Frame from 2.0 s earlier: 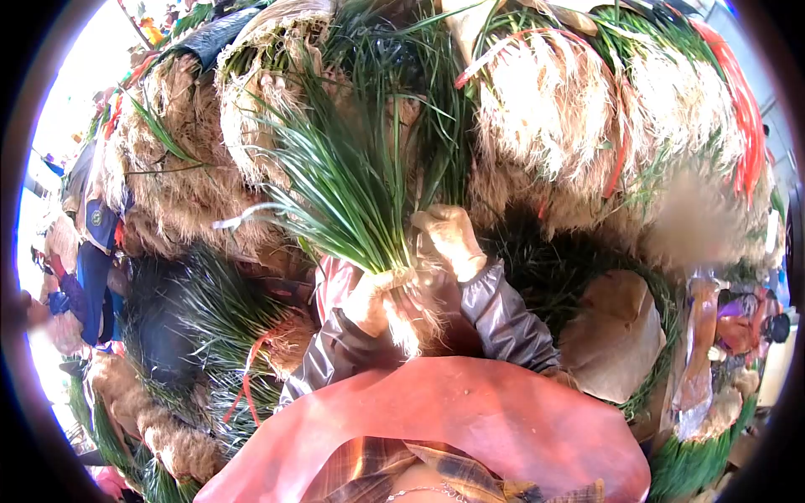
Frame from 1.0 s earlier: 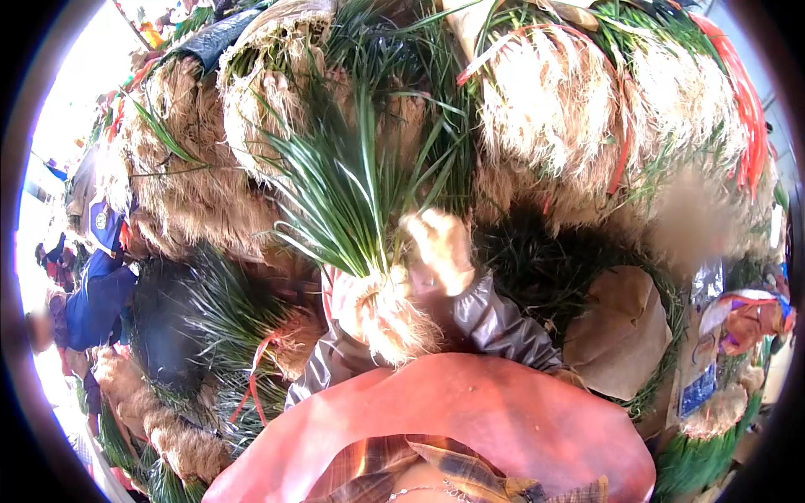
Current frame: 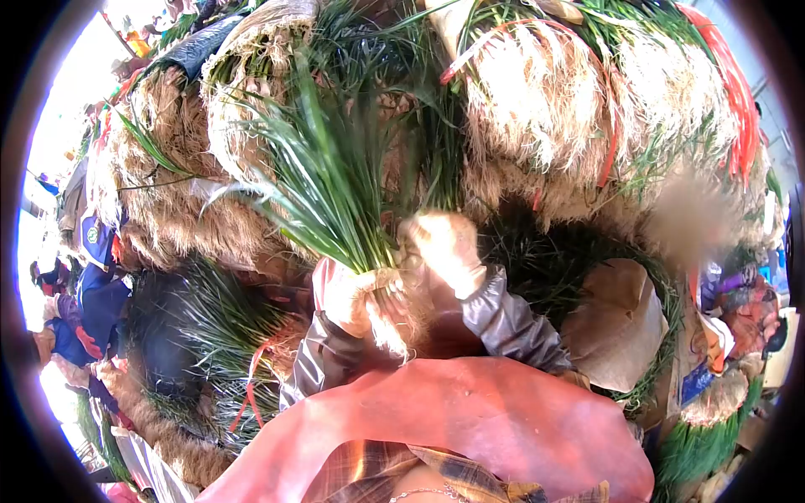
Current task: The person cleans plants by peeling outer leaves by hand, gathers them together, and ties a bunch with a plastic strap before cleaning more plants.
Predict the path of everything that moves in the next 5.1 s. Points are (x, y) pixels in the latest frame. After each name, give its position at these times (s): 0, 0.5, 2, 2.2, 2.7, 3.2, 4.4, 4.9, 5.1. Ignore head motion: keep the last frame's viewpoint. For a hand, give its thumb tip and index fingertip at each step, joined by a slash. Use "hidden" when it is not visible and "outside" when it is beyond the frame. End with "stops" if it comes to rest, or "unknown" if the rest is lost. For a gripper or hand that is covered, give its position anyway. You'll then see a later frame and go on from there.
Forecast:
bunch of green onions: (353, 233) (359, 246) (355, 225) (361, 231) (343, 238) (348, 241) (352, 245) (312, 245) (319, 235)
single green onion: hidden hidden hidden (416, 182) (407, 193) (412, 199) (406, 201) hidden hidden
handful of loose green onions: hidden hidden hidden hidden (445, 148) (445, 148) (445, 148) (444, 129) (435, 77)
left hand: (385, 275)/(385, 252) (381, 292)/(383, 271) (402, 279)/(405, 266) (409, 275)/(411, 266) (354, 286)/(379, 262) (356, 287)/(378, 262) (365, 296)/(379, 270) (332, 313)/(347, 281) (345, 285)/(355, 250)
right hand: (410, 221)/(417, 222) (394, 243)/(400, 238) (409, 226)/(423, 228) (414, 222)/(421, 218) (400, 229)/(379, 244) (418, 214)/(412, 220) (495, 247)/(506, 256) (436, 186)/(439, 178) (452, 131)/(442, 135)

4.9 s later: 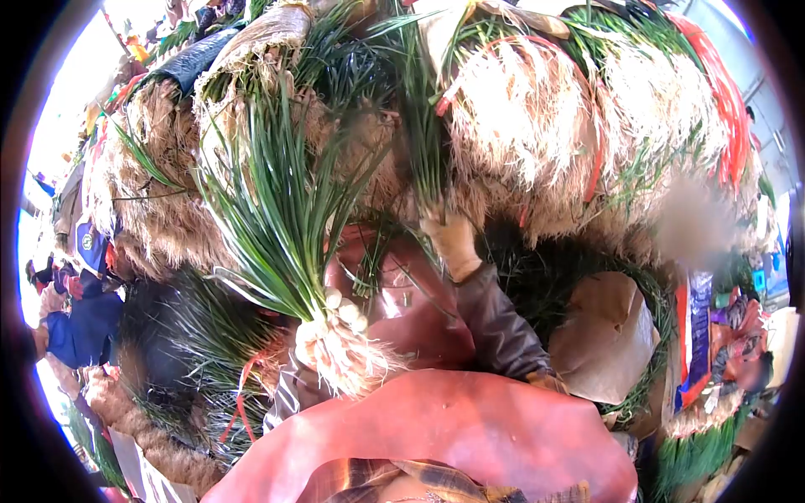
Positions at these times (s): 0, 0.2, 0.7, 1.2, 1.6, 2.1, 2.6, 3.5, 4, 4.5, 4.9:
bunch of green onions: (297, 264) (304, 254) (312, 252) (320, 248) (326, 249) (323, 258) (316, 266) (327, 265) (307, 265) (337, 254) (320, 263)
handful of loose green onions: (426, 151) (418, 98) (405, 99) hidden hidden hidden hidden hidden hidden hidden hidden
single green onion: hidden hidden hidden (423, 119) (385, 193) (397, 192) (395, 202) (365, 225) hidden hidden hidden
single green onion: hidden hidden hidden hidden hidden hidden hidden hidden (426, 137) (385, 202) hidden
left hand: (315, 330)/(330, 300) (328, 303)/(339, 269) (343, 298)/(359, 257) (344, 300)/(368, 272) (350, 286)/(373, 267) (352, 298)/(367, 283) (336, 311)/(355, 294) (341, 303)/(359, 287) (325, 306)/(344, 279) (374, 296)/(377, 278) (337, 300)/(355, 265)
right hand: (420, 206)/(424, 198) (436, 151)/(428, 155) (428, 213)/(423, 197) (456, 162)/(458, 161) (424, 237)/(424, 230) (382, 235)/(394, 239) (385, 235)/(361, 241) (416, 261)/(421, 247) (426, 184)/(418, 188) (387, 242)/(390, 246) (430, 182)/(447, 179)

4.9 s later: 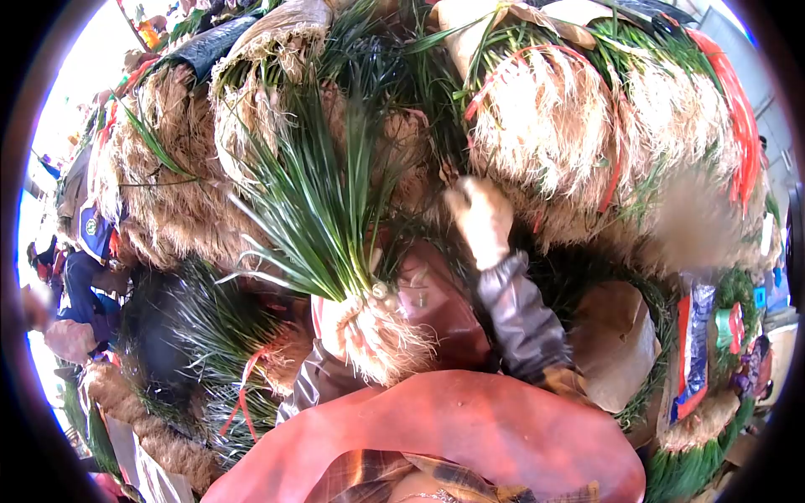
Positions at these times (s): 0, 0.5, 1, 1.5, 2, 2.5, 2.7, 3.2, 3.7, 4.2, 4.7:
bunch of green onions: (340, 258) (365, 249) (363, 249) (339, 255) (348, 253) (360, 247) (362, 247) (346, 255) (351, 258) (342, 258) (353, 264)
single green onion: hidden hidden hidden hidden hidden (426, 189) (430, 190) (396, 222) hidden hidden hidden
left hand: (357, 297)/(375, 262) (387, 283)/(402, 265) (371, 294)/(396, 273) (355, 307)/(373, 280) (370, 295)/(375, 268) (384, 287)/(398, 272) (380, 287)/(393, 279) (368, 299)/(382, 285) (368, 302)/(383, 282) (366, 305)/(380, 279) (366, 308)/(376, 288)
right hand: (452, 181)/(469, 179) (414, 262)/(407, 249) (462, 211)/(453, 223) (417, 205)/(415, 210) (400, 261)/(388, 264) (416, 233)/(424, 242) (439, 230)/(433, 238) (390, 249)/(386, 254) (455, 236)/(471, 232) (470, 235)/(469, 248) (408, 242)/(409, 236)

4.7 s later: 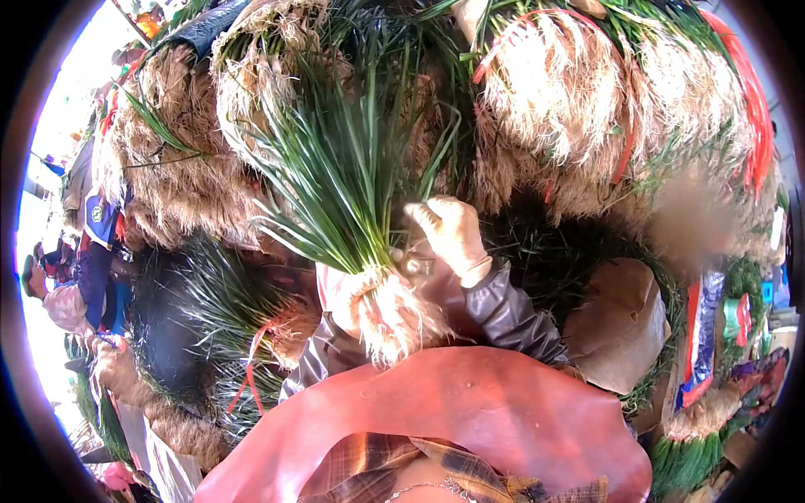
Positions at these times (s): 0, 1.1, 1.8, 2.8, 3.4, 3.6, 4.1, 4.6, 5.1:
bunch of green onions: (358, 233) (324, 235) (339, 229) (365, 226) (349, 233) (358, 225) (367, 224) (353, 226) (367, 228)
single green onion: hidden hidden hidden hidden (462, 117) (459, 156) (423, 172) hidden hidden
left hand: (371, 278)/(382, 257) (342, 290)/(359, 261) (366, 276)/(384, 247) (383, 264)/(403, 245) (363, 285)/(381, 252) (376, 270)/(399, 246) (387, 268)/(403, 244) (362, 264)/(384, 235) (389, 259)/(402, 249)
right hand: (415, 210)/(416, 204) (439, 192)/(429, 165) (469, 126)/(486, 102) (445, 192)/(444, 204) (477, 171)/(482, 172) (449, 207)/(436, 203) (421, 205)/(426, 210) (465, 158)/(475, 159) (413, 205)/(419, 215)

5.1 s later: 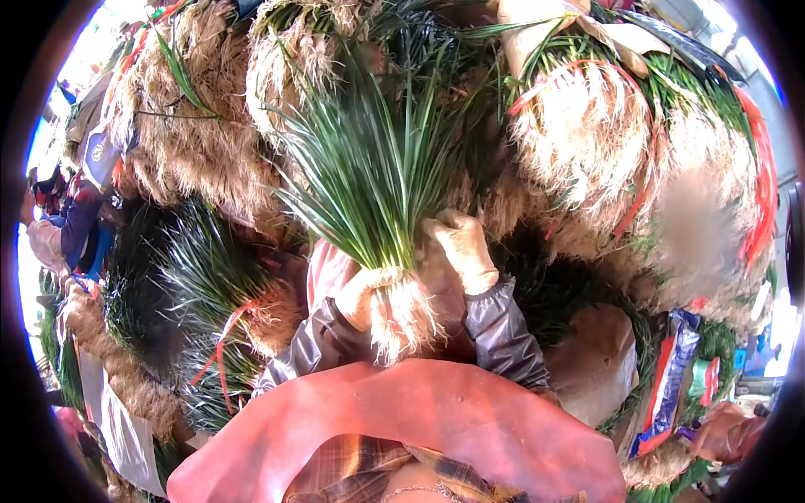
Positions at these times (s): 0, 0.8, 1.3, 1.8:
left hand: (394, 269)/(408, 261) (381, 278)/(400, 259) (379, 277)/(406, 261) (360, 265)/(397, 253)
right hand: (426, 220)/(430, 230) (419, 238)/(429, 243) (418, 257)/(410, 261) (491, 246)/(502, 236)

